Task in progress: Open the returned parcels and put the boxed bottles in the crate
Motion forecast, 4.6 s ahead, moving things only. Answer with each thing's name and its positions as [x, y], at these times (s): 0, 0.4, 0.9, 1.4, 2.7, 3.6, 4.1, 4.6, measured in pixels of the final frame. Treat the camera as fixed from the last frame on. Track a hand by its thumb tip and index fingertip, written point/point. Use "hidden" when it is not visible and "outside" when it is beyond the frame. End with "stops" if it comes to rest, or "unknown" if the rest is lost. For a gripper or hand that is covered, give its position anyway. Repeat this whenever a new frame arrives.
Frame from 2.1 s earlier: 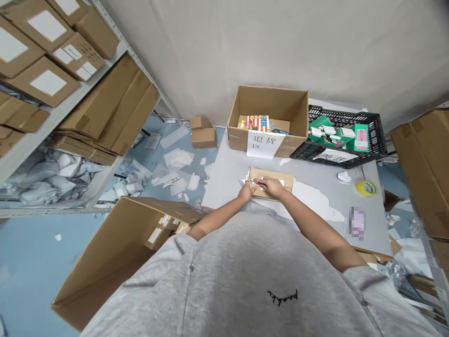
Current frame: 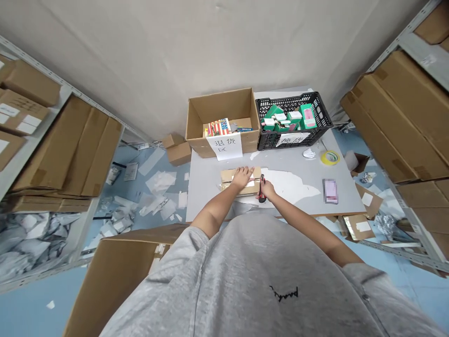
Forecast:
small cardboard parcel: [241, 182] [241, 181] [241, 180] [242, 181] [242, 182] [243, 181] [241, 180] [248, 175]
red and black utility knife: [262, 188] [261, 189] [269, 182] [270, 181] [271, 189] [266, 186] [257, 180] [262, 160]
left hand: [255, 179]/[254, 169] [255, 175]/[253, 168] [255, 181]/[254, 170] [261, 193]/[256, 181] [261, 194]/[256, 183] [242, 176]/[232, 173] [231, 173]/[229, 181] [244, 182]/[240, 179]
right hand: [260, 179]/[258, 184] [259, 180]/[259, 184] [261, 176]/[265, 179] [265, 174]/[265, 173] [266, 188]/[263, 183] [259, 182]/[265, 182] [249, 178]/[256, 177] [258, 166]/[262, 162]

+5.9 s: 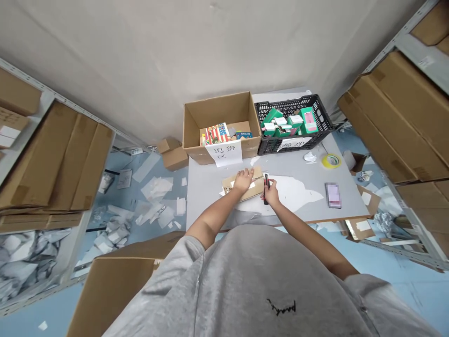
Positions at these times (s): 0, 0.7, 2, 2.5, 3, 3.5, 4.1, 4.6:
red and black utility knife: [267, 189] [262, 188] [267, 172] [275, 186] [281, 184] [277, 181] [282, 186] [282, 186]
left hand: [254, 180]/[253, 170] [255, 178]/[253, 171] [268, 192]/[258, 181] [268, 193]/[259, 182] [266, 193]/[260, 179] [246, 198]/[241, 189] [238, 198]/[234, 198] [234, 195]/[227, 189]
right hand: [266, 186]/[268, 181] [261, 183]/[266, 177] [263, 174]/[264, 169] [273, 184]/[269, 178] [281, 186]/[278, 180] [278, 183]/[278, 176] [255, 195]/[253, 179] [259, 185]/[258, 173]

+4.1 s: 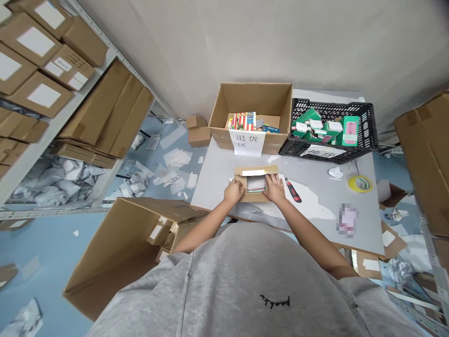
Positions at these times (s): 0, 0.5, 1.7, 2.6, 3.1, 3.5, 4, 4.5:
small cardboard parcel: [256, 183] [256, 183] [255, 182] [253, 177] [254, 178] [254, 178] [255, 174] [256, 179]
green bottle box: hidden hidden [259, 186] [259, 186] [260, 182] [255, 179] [260, 170] [256, 162]
left hand: [246, 188]/[241, 187] [242, 184]/[238, 177] [239, 159]/[238, 158] [248, 167]/[252, 160] [254, 186]/[258, 180] [256, 183]/[261, 177] [256, 179]/[256, 167] [253, 157]/[245, 155]
right hand: [263, 191]/[266, 176] [270, 183]/[273, 171] [261, 198]/[276, 177] [262, 193]/[273, 167] unknown

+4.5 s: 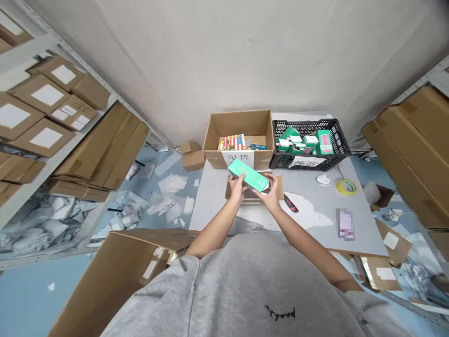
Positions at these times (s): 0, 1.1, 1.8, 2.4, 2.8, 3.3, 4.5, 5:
green bottle box: [248, 176] [248, 176] [255, 178] [261, 178] [263, 178] stops
left hand: [245, 172]/[238, 172] [250, 177]/[233, 166] [244, 175]/[244, 167] [238, 171]/[238, 162] [245, 175]/[252, 174] [251, 179]/[252, 174] [240, 173]/[238, 167] [234, 166]/[232, 162]
right hand: [253, 191]/[267, 174] [270, 174]/[263, 172] [271, 174]/[270, 175] [278, 177]/[276, 177] [281, 175]/[278, 177] [282, 175]/[279, 177] [277, 175]/[275, 177] [279, 175]/[273, 177]

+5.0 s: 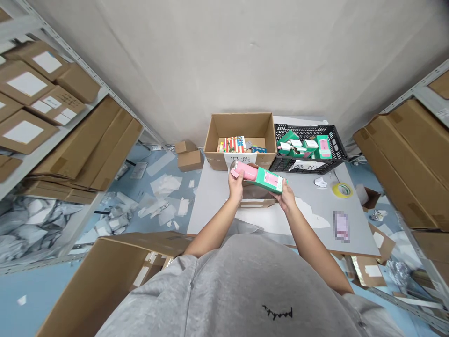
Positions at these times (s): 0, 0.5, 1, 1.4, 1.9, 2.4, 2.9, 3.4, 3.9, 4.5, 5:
pink bottle: [246, 171] [242, 178] [248, 180] [250, 179] [248, 178] [249, 178] [248, 179] [246, 178] [227, 151] [242, 156] [249, 158]
left hand: [243, 170]/[238, 165] [239, 167]/[240, 165] [250, 173]/[248, 172] [246, 170]/[251, 170] [252, 176]/[249, 171] [253, 175]/[249, 173] [250, 175]/[249, 172] [250, 176]/[249, 173] [216, 146]/[220, 142] [243, 146]/[237, 145] [254, 158]/[232, 141]
right hand: [284, 178]/[278, 180] [291, 182]/[283, 181] [285, 183]/[280, 182] [277, 183]/[276, 182] [277, 182]/[278, 180] [282, 182]/[279, 179] [282, 182]/[280, 181] [284, 183]/[285, 183] [282, 185]/[287, 180] stops

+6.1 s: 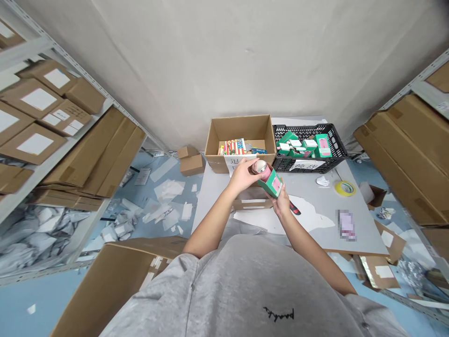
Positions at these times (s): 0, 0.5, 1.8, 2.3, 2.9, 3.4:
left hand: [264, 176]/[261, 160] [265, 173]/[260, 166] [256, 167]/[241, 155] [263, 175]/[263, 161] [258, 170]/[262, 161] [271, 178]/[271, 165]

